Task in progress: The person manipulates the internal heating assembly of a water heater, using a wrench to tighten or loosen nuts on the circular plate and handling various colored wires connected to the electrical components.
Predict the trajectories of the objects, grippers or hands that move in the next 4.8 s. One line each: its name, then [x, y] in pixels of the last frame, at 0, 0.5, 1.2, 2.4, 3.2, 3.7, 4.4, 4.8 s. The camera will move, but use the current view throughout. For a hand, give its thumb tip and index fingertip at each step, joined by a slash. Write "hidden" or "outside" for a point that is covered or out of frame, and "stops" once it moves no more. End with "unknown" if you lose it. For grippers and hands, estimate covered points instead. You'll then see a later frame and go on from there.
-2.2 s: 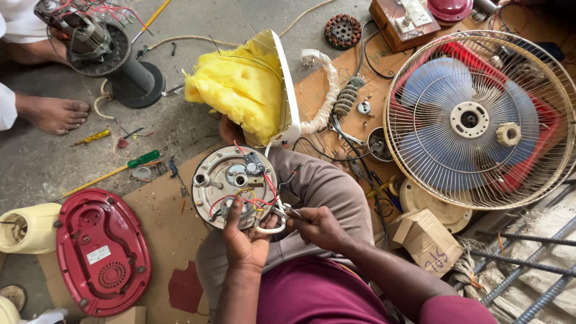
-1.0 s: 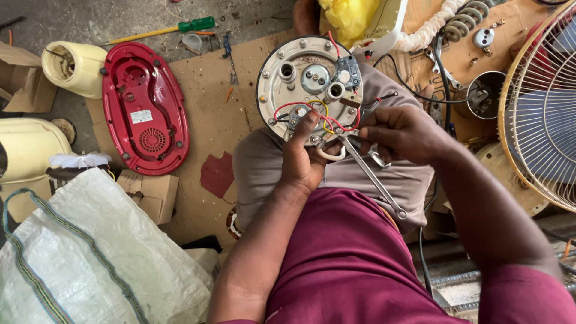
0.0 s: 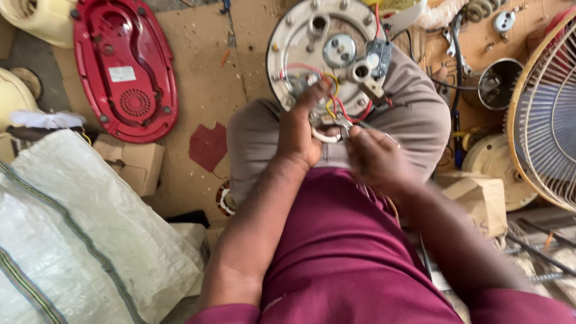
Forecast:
short open-ended steel wrench: [350, 139] [377, 143] [357, 145] [369, 122] [369, 119] [353, 133] [337, 130] [374, 129]
long steel combination wrench: [364, 165] [358, 167] [369, 178] [365, 170] [366, 172] [372, 184] [363, 175] [358, 169]
left hand: [323, 82]/[328, 78] [319, 81]/[325, 79] [321, 77]/[326, 78] [322, 91]/[328, 86] [328, 95]/[334, 93] [325, 93]/[328, 90] [308, 80]/[321, 83] [317, 81]/[327, 75]
right hand: [357, 127]/[349, 137] [387, 148]/[377, 162] [363, 137]/[357, 144] [378, 124]/[376, 130] [375, 120]/[382, 127] [355, 129]/[350, 147] [339, 127]/[323, 140] [378, 135]/[369, 140]

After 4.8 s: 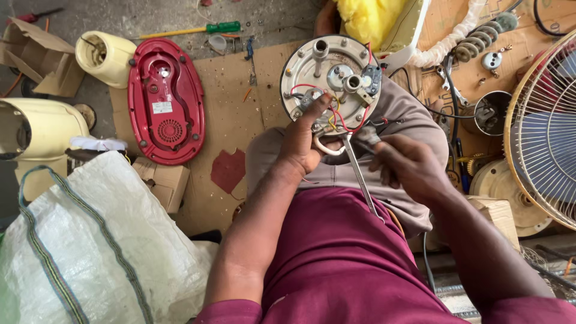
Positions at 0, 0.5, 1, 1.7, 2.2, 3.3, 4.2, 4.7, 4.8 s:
round water heater element plate with wires: [330, 85] [330, 84] [330, 84] [330, 86] [329, 85] [327, 80] [322, 63] stops
short open-ended steel wrench: [376, 144] [360, 160] [361, 160] [363, 139] [348, 144] [344, 144] [373, 163] [379, 129] [377, 130]
long steel combination wrench: [361, 178] [375, 185] [369, 180] [369, 175] [366, 189] hidden [382, 198] [372, 148] [371, 149]
left hand: [322, 101]/[331, 98] [330, 102]/[334, 100] [330, 104]/[334, 100] [329, 105]/[334, 103] [325, 104]/[330, 103] [321, 95]/[329, 88] [302, 61]/[310, 74] stops
right hand: [379, 149]/[372, 155] [364, 161]/[361, 158] [370, 158]/[365, 153] [367, 140]/[367, 144] [350, 139]/[341, 164] [344, 133]/[330, 145] [364, 176]/[350, 158] [368, 136]/[358, 127] [366, 136]/[357, 126]

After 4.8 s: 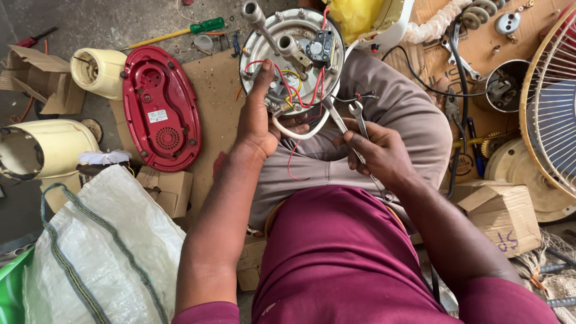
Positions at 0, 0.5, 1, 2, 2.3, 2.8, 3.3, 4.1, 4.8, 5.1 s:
round water heater element plate with wires: [292, 63] [295, 65] [297, 68] [301, 78] [303, 82] [304, 81] [302, 83] [312, 76] [300, 79] [303, 83]
short open-ended steel wrench: [363, 128] [364, 137] [359, 140] [392, 123] [396, 117] [363, 115] [355, 121] [352, 138] [356, 155] [376, 100]
long steel combination wrench: [356, 148] [354, 153] [349, 156] [349, 171] [350, 174] [351, 173] [348, 172] [347, 156] [333, 148] [335, 154]
left hand: [264, 67]/[288, 76] [310, 119]/[312, 105] [320, 111]/[315, 105] [324, 123]/[309, 105] [325, 131]/[312, 110] [327, 133]/[317, 112] [324, 133]/[316, 111] [291, 102]/[318, 92] [272, 74]/[303, 75] [272, 79]/[308, 75]
right hand: [350, 135]/[342, 123] [351, 140]/[340, 126] [346, 143]/[338, 125] [377, 144]/[375, 140] [395, 130]/[394, 117] [369, 109]/[365, 110] [361, 122]/[368, 121] [358, 126]/[349, 140] [361, 168]/[350, 164] [388, 103]/[386, 102]

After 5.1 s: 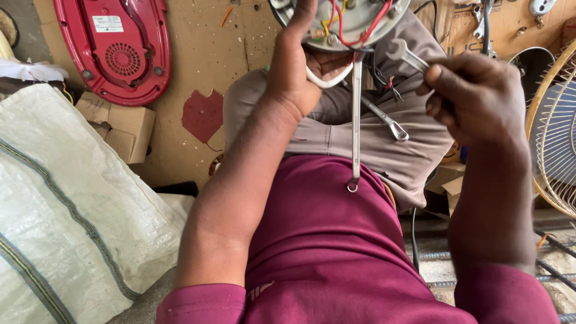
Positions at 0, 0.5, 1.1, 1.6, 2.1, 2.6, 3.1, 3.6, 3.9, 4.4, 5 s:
round water heater element plate with wires: [340, 18] [347, 23] [347, 13] [346, 7] [348, 10] [349, 15] [353, 8] outside outside stops
short open-ended steel wrench: [419, 63] [404, 50] [370, 98] [410, 63] [405, 43] [402, 71] [373, 106] [413, 64] [402, 50] [370, 95] [418, 71]
long steel combination wrench: [356, 121] [374, 135] [356, 141] [368, 136] [373, 138] [371, 139] [373, 139] [375, 139] stops
left hand: [306, 2]/[342, 8] [316, 31]/[352, 27] [314, 31]/[352, 31] [316, 29]/[351, 29] [321, 38]/[344, 24] [325, 40]/[343, 28] [317, 27]/[355, 24] [291, 16]/[347, 4] [290, 30]/[341, 15] [297, 29]/[345, 18] [297, 39]/[345, 20]
right hand: [434, 71]/[429, 69] [417, 38]/[416, 41] [369, 108]/[348, 122] [426, 63]/[418, 65] [415, 36]/[425, 27] [412, 61]/[411, 81] [371, 113]/[350, 123] [428, 62]/[416, 67] [412, 41]/[410, 50] [358, 110]/[350, 119] [436, 76]/[426, 80]

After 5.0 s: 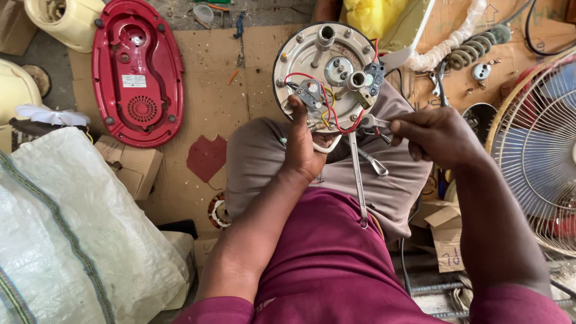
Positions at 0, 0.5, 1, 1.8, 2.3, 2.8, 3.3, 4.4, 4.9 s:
short open-ended steel wrench: [384, 124] [371, 109] [374, 121] [367, 144] [358, 145] [366, 144] [371, 120] [368, 110] [365, 120]
long steel combination wrench: [358, 178] [357, 178] [352, 180] [353, 181] [352, 184] [366, 206] [356, 181] [359, 177] [348, 176]
left hand: [290, 102]/[326, 88] [290, 105]/[323, 90] [297, 105]/[317, 92] [283, 101]/[316, 86] [281, 109]/[305, 92] [288, 104]/[318, 89] stops
right hand: [398, 127]/[392, 131] [383, 104]/[378, 108] [382, 114]/[389, 123] [356, 134]/[354, 161] [329, 176]/[332, 189] [370, 150]/[354, 158] [379, 122]/[379, 128] [381, 104]/[386, 95] [386, 116]/[393, 126]

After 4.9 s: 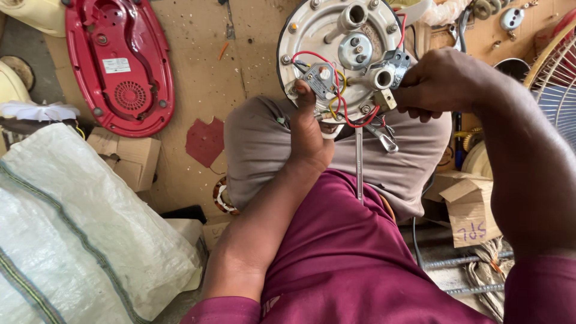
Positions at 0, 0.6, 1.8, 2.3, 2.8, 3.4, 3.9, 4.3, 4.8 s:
round water heater element plate with wires: [340, 59] [327, 61] [327, 69] [316, 67] [320, 55] [314, 58] [317, 77] [327, 73] [332, 67]
short open-ended steel wrench: [375, 101] [371, 114] [365, 128] [393, 127] [382, 101] [398, 114] [390, 128] [367, 132] [365, 132]
long steel combination wrench: [359, 164] [365, 166] hidden [361, 168] [365, 163] [357, 166] [349, 176] [349, 173] [359, 168]
left hand: [300, 86]/[322, 72] [289, 93]/[314, 74] [291, 96]/[313, 74] [281, 98]/[304, 77] [277, 94]/[309, 71] [275, 97]/[305, 78] [276, 101]/[312, 84] [286, 101]/[309, 86] [289, 100]/[313, 83]
right hand: [399, 95]/[407, 106] [382, 113]/[387, 150] [359, 126]/[349, 149] [400, 131]/[389, 139] [393, 102]/[384, 99] [358, 111]/[382, 138] [358, 127]/[374, 153] [365, 132]/[379, 147] [374, 131]/[378, 147]

